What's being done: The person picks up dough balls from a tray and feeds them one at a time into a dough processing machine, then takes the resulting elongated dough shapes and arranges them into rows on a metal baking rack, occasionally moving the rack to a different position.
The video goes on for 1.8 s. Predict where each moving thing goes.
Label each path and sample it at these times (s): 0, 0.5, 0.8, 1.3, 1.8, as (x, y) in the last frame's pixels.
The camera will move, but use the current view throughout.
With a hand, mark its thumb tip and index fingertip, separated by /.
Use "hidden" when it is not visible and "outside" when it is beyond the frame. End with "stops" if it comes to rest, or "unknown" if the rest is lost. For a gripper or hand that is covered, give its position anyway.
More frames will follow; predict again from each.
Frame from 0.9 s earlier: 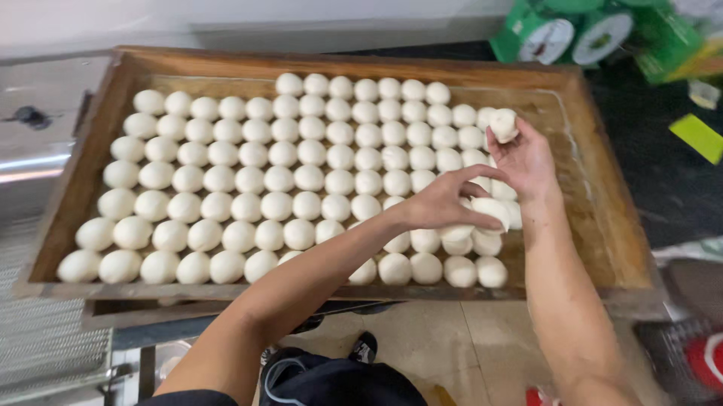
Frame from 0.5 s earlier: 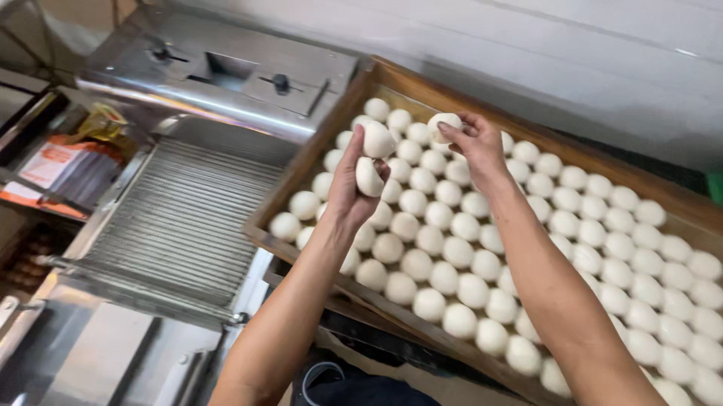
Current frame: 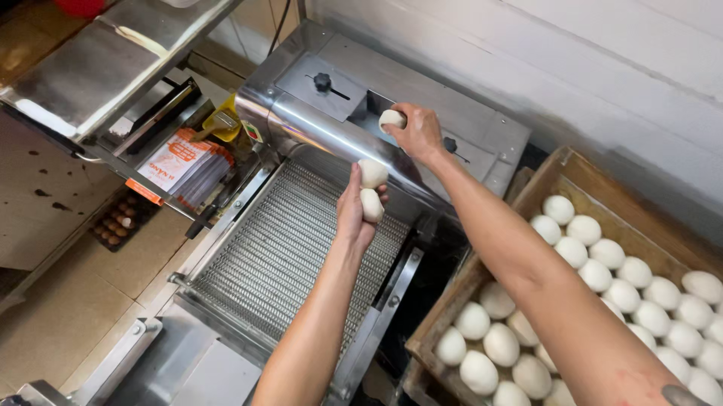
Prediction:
white dough ball: (372, 173) (389, 137) (388, 130) hidden hidden
white dough ball: (371, 205) (393, 173) (400, 176) (394, 116) hidden
left hand: (354, 167)/(373, 167) (367, 144)/(390, 142) (371, 158)/(400, 148) (376, 153)/(392, 145) (515, 166)/(518, 158)
right hand: (385, 128)/(392, 112) (383, 137)/(390, 120) (398, 105)/(400, 93) (387, 124)/(394, 107) (542, 150)/(540, 136)

